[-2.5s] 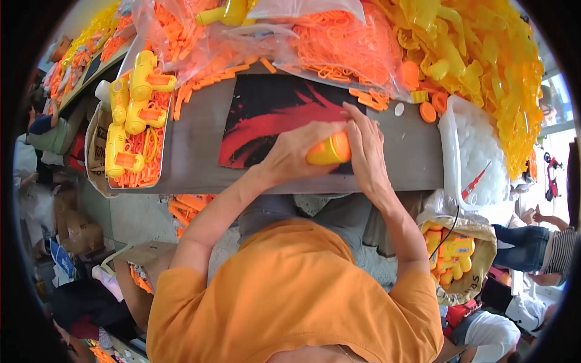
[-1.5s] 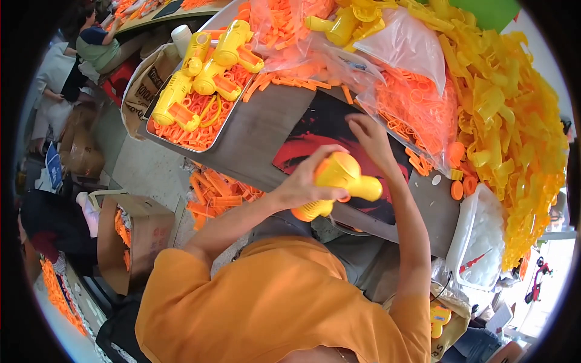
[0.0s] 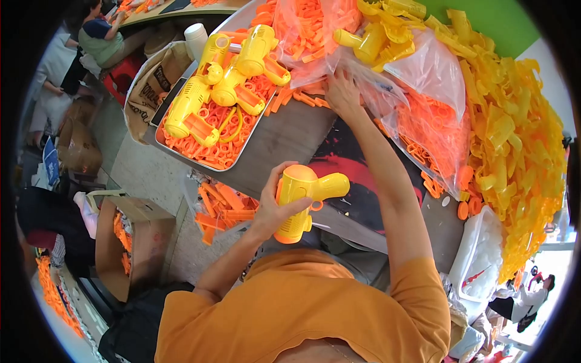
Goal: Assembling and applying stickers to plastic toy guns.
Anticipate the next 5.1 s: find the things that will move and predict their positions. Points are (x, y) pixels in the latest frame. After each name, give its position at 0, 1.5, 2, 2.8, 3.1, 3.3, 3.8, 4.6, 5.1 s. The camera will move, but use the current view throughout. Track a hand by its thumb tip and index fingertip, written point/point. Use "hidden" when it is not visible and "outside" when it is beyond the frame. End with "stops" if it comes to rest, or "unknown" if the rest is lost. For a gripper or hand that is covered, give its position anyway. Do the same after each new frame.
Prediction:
yellow toy gun: (301, 195) (298, 195) (302, 197) (290, 201) (297, 196) (295, 197) (293, 193) (279, 183) (329, 179)
bunch of orange round caps: hidden hidden hidden hidden (325, 100) (325, 100) (332, 92) (352, 100) (452, 209)
clear plastic bag of orange parts: (313, 38) (315, 44) (315, 38) (319, 22) (323, 47) (320, 36) stops
left hand: (309, 203)/(298, 165) (307, 200)/(293, 165) (306, 201)/(294, 167) (293, 197)/(283, 167) (301, 194)/(290, 165) (303, 197)/(288, 165) (300, 193)/(284, 162) (281, 175)/(271, 154) (331, 175)/(323, 147)
right hand: (324, 79)/(328, 67) (314, 94)/(309, 76) (299, 92)/(305, 75) (303, 85)/(300, 78) (346, 98)/(336, 83) (334, 99)/(322, 85) (306, 92)/(318, 73) (334, 126)/(341, 112) (467, 212)/(475, 208)

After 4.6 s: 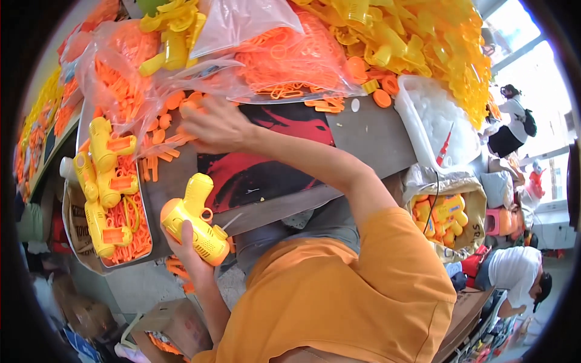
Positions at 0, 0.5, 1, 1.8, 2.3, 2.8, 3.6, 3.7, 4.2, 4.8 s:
yellow toy gun: (193, 224) (221, 189) (253, 167) (273, 170) (279, 178) (255, 194) (230, 183) (242, 173) (233, 187) (270, 178)
bunch of orange round caps: (192, 107) (371, 107) (376, 111) stops
orange ring: hidden hidden hidden hidden hidden hidden (280, 123) (284, 138) (294, 143) (309, 132)
left hand: (186, 220)/(172, 208) (215, 187)/(196, 169) (270, 178)/(238, 145) (285, 176)/(265, 150) (297, 187)/(275, 153) (252, 172)/(238, 155) (229, 169)/(207, 149) (248, 159)/(223, 139) (229, 166)/(213, 155) (276, 162)/(254, 143)
right hand: (197, 141)/(189, 127) (386, 98)/(392, 89) (349, 114)/(351, 104) (321, 129)/(299, 131) (298, 113)/(271, 137) (291, 180)/(296, 173) (281, 124)/(276, 117) (289, 132)/(282, 125) (297, 147)/(288, 129) (314, 136)/(302, 118)

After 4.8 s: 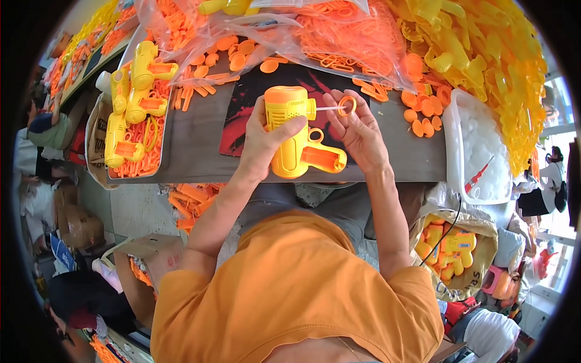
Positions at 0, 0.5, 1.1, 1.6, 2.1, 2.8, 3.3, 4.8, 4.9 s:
yellow toy gun: (292, 134) (306, 122) (307, 122) (308, 121) (306, 133) (314, 130) (328, 133) (319, 131) (320, 131)
orange ring: (347, 105) (332, 109) hidden hidden hidden hidden hidden hidden hidden
orange oval frame: hidden hidden hidden hidden hidden (347, 72) (336, 102) (310, 121) (311, 121)
left hand: (303, 120)/(289, 98) (316, 119)/(298, 87) (322, 117)/(294, 80) (322, 115)/(300, 77) (332, 141)/(350, 99) (300, 137)/(305, 110) (318, 140)/(316, 111) (298, 123)/(302, 112) (298, 123)/(302, 112)
right hand: (350, 110)/(344, 90) (326, 123)/(329, 95) (323, 116)/(316, 95) (324, 117)/(319, 95) (366, 97)/(363, 92) (350, 81)/(351, 75) (345, 103)/(344, 97) (422, 107)/(431, 116) (423, 108)/(431, 116)

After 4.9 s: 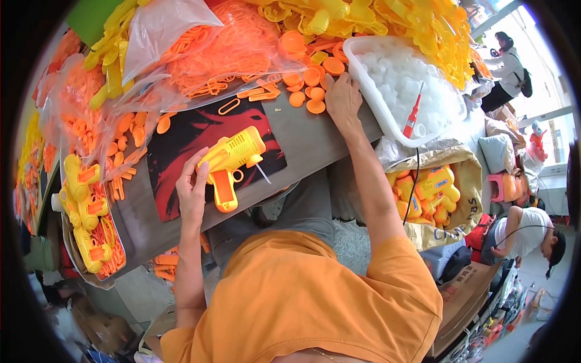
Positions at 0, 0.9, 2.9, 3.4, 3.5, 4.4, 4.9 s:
blue oblong sticker: hidden (340, 119) (234, 149) (239, 144) (240, 144) (234, 147) (236, 149)
left hand: (206, 164)/(207, 151) (208, 163)/(208, 149) (233, 158)/(229, 143) (233, 158)/(228, 144) (232, 159)/(227, 144) (229, 163)/(230, 153) (227, 168)/(232, 156)
right hand: (326, 77)/(341, 80) (348, 114)/(356, 112) (253, 157)/(234, 144) (254, 154)/(238, 144) (253, 155)/(237, 144) (255, 140)/(248, 125) (246, 149)/(242, 127)

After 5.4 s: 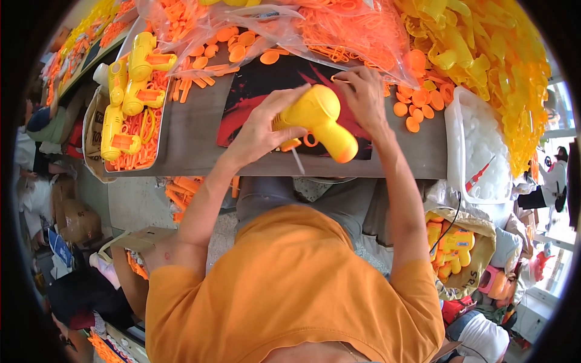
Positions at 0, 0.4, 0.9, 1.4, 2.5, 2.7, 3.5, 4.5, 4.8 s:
yellow toy gun: (311, 116) (318, 120) (316, 123) (308, 122) (310, 121) (311, 119) (310, 117) (346, 127) (343, 124)
orange ring: (290, 144) (290, 135) (296, 135) (285, 139) (285, 139) (287, 136) (286, 134) (310, 136) (317, 137)
orange oval frame: (341, 79) (342, 91) (320, 108) (315, 115) (314, 114) (316, 112) (315, 109) (342, 117) (349, 119)
blue oblong sticker: hidden hidden hidden hidden hidden (426, 128) (409, 166) (366, 138) (374, 150)
left hand: (305, 130)/(306, 87) (315, 110)/(322, 90) (312, 100)/(316, 96) (307, 118)/(308, 101) (307, 117)/(307, 103) (307, 114)/(308, 100) (307, 110)/(308, 98) (360, 116)/(356, 110) (328, 104)/(324, 101)
right hand: (339, 85)/(339, 79) (346, 92)/(349, 89) (320, 107)/(322, 103) (383, 100)/(395, 91) (424, 100)/(432, 112) (424, 143)/(426, 146) (408, 182)/(412, 173) (382, 130)/(382, 126) (401, 139)/(403, 135)

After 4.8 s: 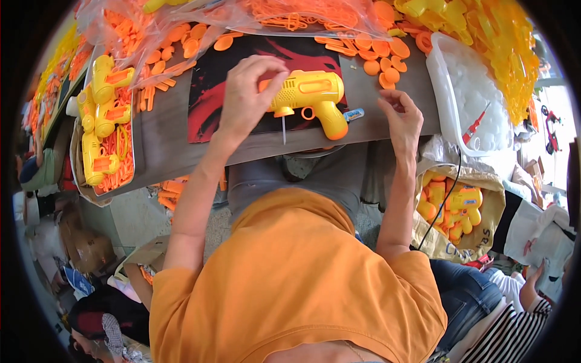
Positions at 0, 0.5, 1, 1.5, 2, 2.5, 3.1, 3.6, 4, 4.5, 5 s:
yellow toy gun: (309, 93) (313, 95) (309, 100) (310, 95) (312, 95) (310, 96) (311, 95) (306, 96) (496, 196) hidden hidden
blue oblong sticker: (353, 114) (353, 116) (343, 109) (352, 86) (348, 89) (321, 87) (318, 89) (300, 88) (502, 198) hidden hidden
tan woven sack: (457, 209) (457, 209) (457, 209) (457, 209) (457, 209) (457, 209) (457, 209) (457, 209) (457, 209) (463, 210) (446, 197)
left hand: (287, 76)/(282, 74) (300, 92)/(296, 86) (337, 107)/(345, 88) (311, 95)/(308, 77) (308, 97)/(304, 83) (308, 96)/(305, 85) (304, 98)/(304, 86) (290, 94)/(294, 84) (358, 148)/(368, 140) (422, 179)/(421, 150) (423, 143)/(416, 155)
right hand: (381, 98)/(382, 93) (360, 120)/(362, 106) (359, 116)/(364, 110) (367, 93)/(367, 96) (363, 88)/(365, 93) (336, 85)/(344, 92) (335, 80)/(332, 67) (305, 98)/(312, 78) (490, 206)/(511, 191) (444, 201)/(440, 197) (480, 187)/(479, 195)

